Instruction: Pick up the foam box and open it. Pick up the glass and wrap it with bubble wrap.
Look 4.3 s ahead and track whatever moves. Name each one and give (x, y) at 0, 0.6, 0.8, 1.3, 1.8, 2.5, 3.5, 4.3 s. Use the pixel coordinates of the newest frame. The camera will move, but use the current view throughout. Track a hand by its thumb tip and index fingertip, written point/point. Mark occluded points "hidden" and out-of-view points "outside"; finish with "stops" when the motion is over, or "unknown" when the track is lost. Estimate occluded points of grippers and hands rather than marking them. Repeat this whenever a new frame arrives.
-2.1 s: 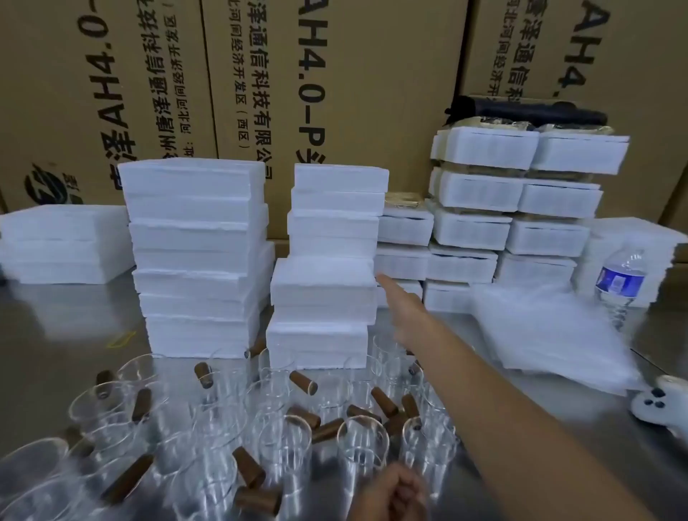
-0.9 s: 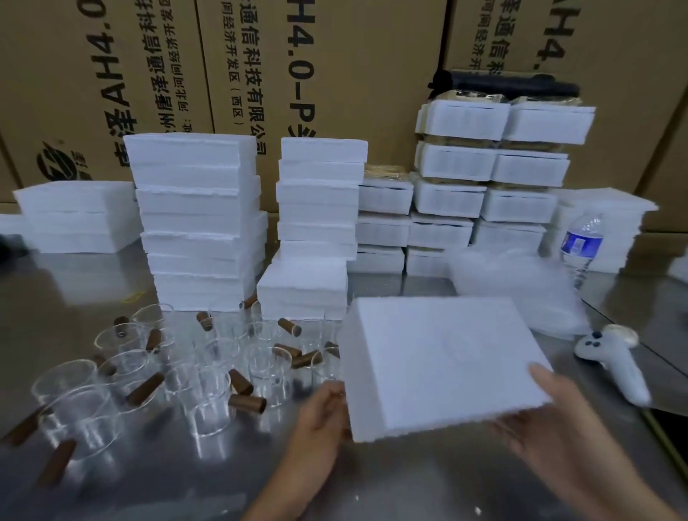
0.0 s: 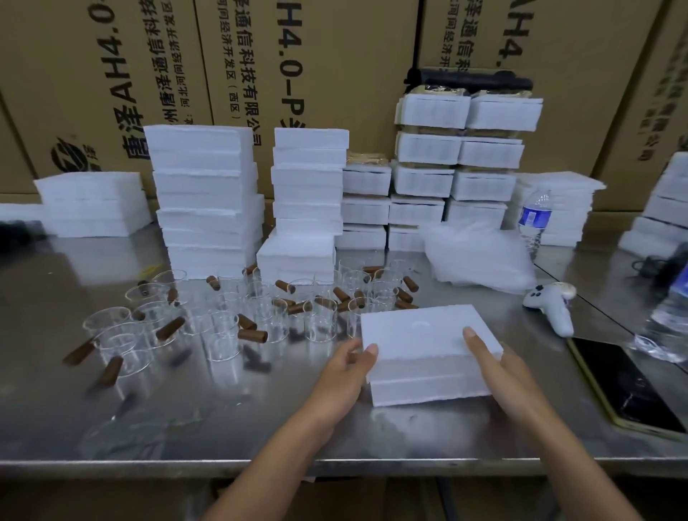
white foam box lid: (428, 338) (415, 319) (379, 311) (315, 354) (317, 373) (329, 372) stops
glass cup with wooden handle: (362, 314) (362, 314) (362, 314) (362, 314) (364, 316) (371, 315) (344, 277) (349, 285)
left hand: (373, 340)/(369, 334) (356, 351)/(362, 344) (316, 359)/(313, 348) (261, 334)/(238, 320) (252, 353)/(257, 343) (330, 320)/(340, 313) (363, 261)/(345, 252) (362, 275)/(349, 259)
right hand: (464, 328)/(462, 339) (440, 309)/(461, 300) (369, 324)/(410, 290) (264, 387)/(270, 332) (348, 308)/(353, 295) (369, 307)/(377, 311) (419, 248)/(417, 236) (456, 245)/(459, 252)

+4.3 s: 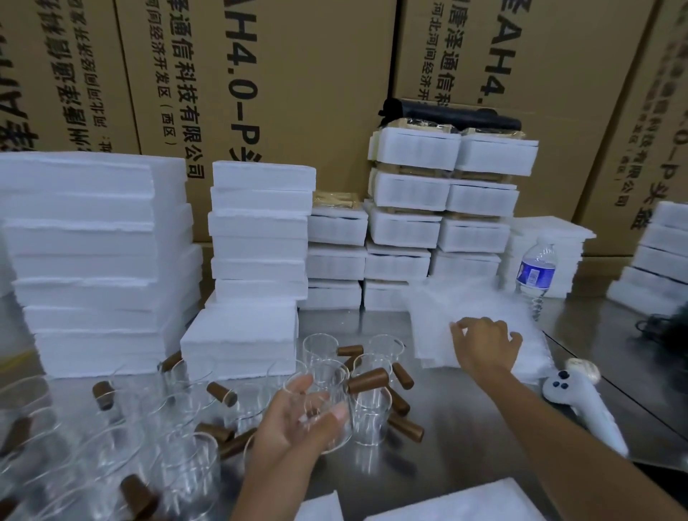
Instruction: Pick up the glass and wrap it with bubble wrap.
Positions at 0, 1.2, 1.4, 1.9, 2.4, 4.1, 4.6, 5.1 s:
glass cup with wooden handle: (320, 406) (214, 472) (312, 487) (365, 469) (419, 421) (380, 445) (310, 449) (304, 514)
clear bubble wrap bag: (473, 322) (298, 487) (256, 512) (256, 512) (297, 474) (281, 503) (335, 466) (397, 489)
left hand: (347, 422)/(320, 372) (267, 473)/(235, 380) (355, 481)/(316, 406) (401, 520)/(339, 405) (387, 489)/(363, 466) (376, 505)/(386, 519) (237, 384)/(203, 353) (300, 444)/(322, 413)
right hand: (459, 318)/(460, 325) (322, 475)/(341, 428) (379, 462)/(376, 408) (416, 470)/(398, 455) (439, 464)/(426, 476) (374, 472)/(354, 491) (385, 475)/outside (393, 494)/outside

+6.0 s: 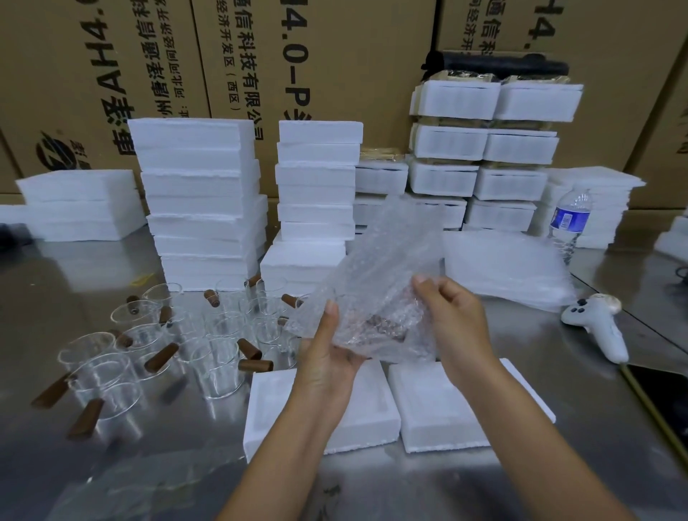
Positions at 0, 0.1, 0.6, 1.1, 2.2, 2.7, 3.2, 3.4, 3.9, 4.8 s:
glass cup with wooden handle: (355, 320) (359, 322) (365, 327) (362, 327) (360, 336) (368, 340) (423, 343) (442, 354) (444, 373) (441, 379)
clear bubble wrap bag: (378, 288) (384, 292) (378, 295) (370, 299) (363, 331) (368, 337) (432, 342) (448, 352) (449, 372) (447, 377)
left hand: (355, 300)/(354, 284) (361, 310)/(355, 288) (394, 343)/(364, 295) (387, 334)/(364, 304) (390, 352)/(366, 309) (405, 364)/(371, 304) (445, 364)/(416, 314) (464, 382)/(429, 319) (457, 395)/(431, 338) (400, 427)/(406, 375)
right hand: (411, 275)/(410, 292) (405, 267)/(401, 283) (373, 298)/(379, 303) (364, 301)/(386, 340) (372, 321)/(362, 310) (377, 315)/(354, 342) (477, 334)/(466, 351) (490, 341)/(484, 362) (480, 352)/(479, 375) (509, 380)/(507, 360)

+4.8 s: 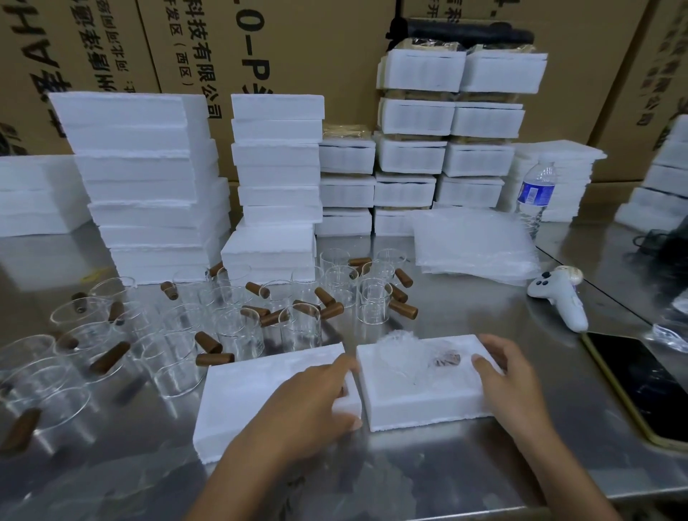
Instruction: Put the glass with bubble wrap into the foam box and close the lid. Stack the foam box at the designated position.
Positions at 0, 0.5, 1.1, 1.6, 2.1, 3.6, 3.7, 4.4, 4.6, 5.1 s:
white foam box lid: (274, 400) (303, 249) (405, 325) (394, 354) (398, 358) hidden hidden hidden hidden (372, 220)
white foam box base: (428, 385) (395, 390) (400, 409) (400, 409) (401, 415) hidden hidden hidden hidden (348, 226)
left hand: (366, 412)/(371, 359) (329, 308)/(308, 251) (364, 379)/(325, 292) (363, 393)/(327, 315) (360, 394)/(336, 326) unknown
right hand: (475, 356)/(473, 336) (439, 352)/(443, 345) (481, 321)/(462, 317) (459, 345)/(449, 337) (456, 347)/(450, 345) unknown

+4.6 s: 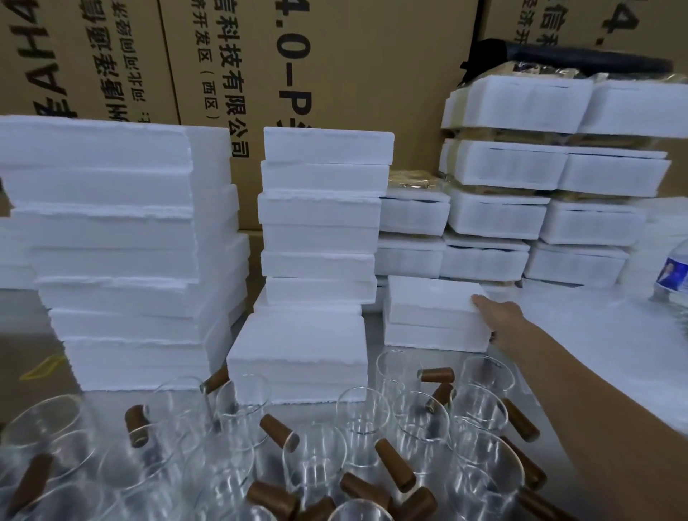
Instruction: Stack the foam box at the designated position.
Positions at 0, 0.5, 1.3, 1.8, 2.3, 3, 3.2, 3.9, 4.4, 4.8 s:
white foam box lid: (300, 347) hidden hidden hidden hidden hidden hidden hidden outside outside
white foam box base: (299, 391) (299, 391) hidden hidden hidden hidden hidden hidden outside outside

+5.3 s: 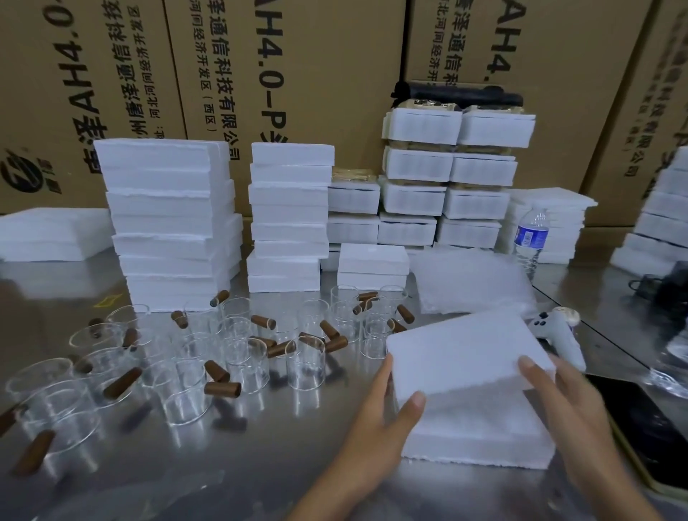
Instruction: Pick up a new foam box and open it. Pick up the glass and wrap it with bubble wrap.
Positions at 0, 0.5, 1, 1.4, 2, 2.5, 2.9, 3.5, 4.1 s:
white foam box lid: (468, 357) (325, 393) (324, 415) (322, 414) (307, 419) (311, 414) stops
glass cup with wooden handle: (306, 362) (306, 362) (306, 362) (306, 362) (304, 356) (353, 282) (349, 311) (328, 318) (306, 301)
clear bubble wrap bag: hidden hidden hidden hidden hidden hidden hidden (465, 283) (416, 257)
left hand: (425, 389)/(392, 345) (235, 361)/(254, 350) (260, 396)/(254, 367) (318, 449)/(323, 423) (293, 433)/(294, 424) (325, 307)/(316, 295) (338, 303)/(357, 302) (320, 310)/(332, 303) (297, 291)/(314, 284)
right hand: (514, 356)/(509, 349) (286, 461)/(283, 377) (249, 468)/(250, 402) (338, 335)/(332, 321) (339, 344)/(331, 340) (389, 306)/(380, 301) (402, 305)/(396, 305) (444, 302)/(456, 291) (413, 261)/(418, 271)

